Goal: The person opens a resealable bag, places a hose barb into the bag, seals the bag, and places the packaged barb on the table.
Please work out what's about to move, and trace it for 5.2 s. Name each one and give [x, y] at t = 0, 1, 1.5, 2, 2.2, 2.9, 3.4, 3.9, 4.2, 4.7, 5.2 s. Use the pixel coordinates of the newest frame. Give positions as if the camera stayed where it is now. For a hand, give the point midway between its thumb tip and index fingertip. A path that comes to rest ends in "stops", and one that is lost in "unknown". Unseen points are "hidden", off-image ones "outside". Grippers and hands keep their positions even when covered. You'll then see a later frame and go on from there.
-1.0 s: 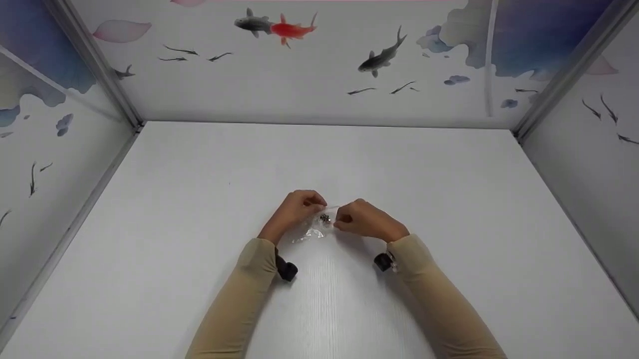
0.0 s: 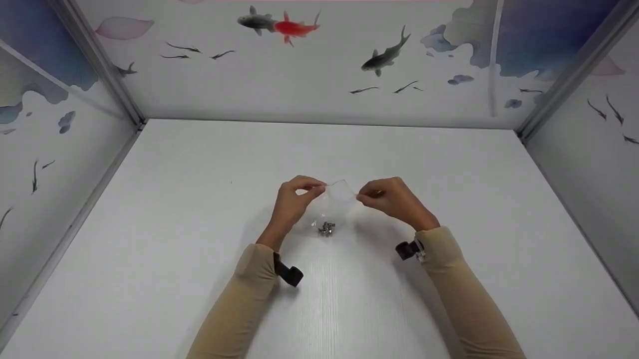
clear resealable bag with metal hose barbs: [332, 210] [347, 208] [347, 209] stops
left hand: [330, 188] [337, 187] [336, 187] [340, 186] [340, 187] [341, 187] [343, 190] [346, 189] [347, 191] stops
right hand: [361, 200] [375, 192] [374, 190] [370, 191] [369, 193] [366, 192] [363, 194] [362, 193] [360, 195] stops

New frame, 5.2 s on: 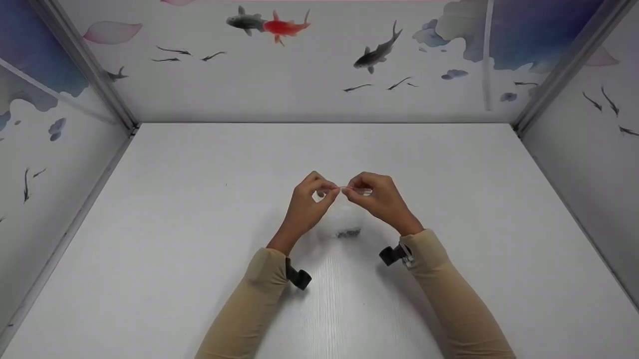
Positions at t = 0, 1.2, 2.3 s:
left hand: [345, 192] [339, 202] [329, 181]
right hand: [350, 193] [370, 201] [365, 183]

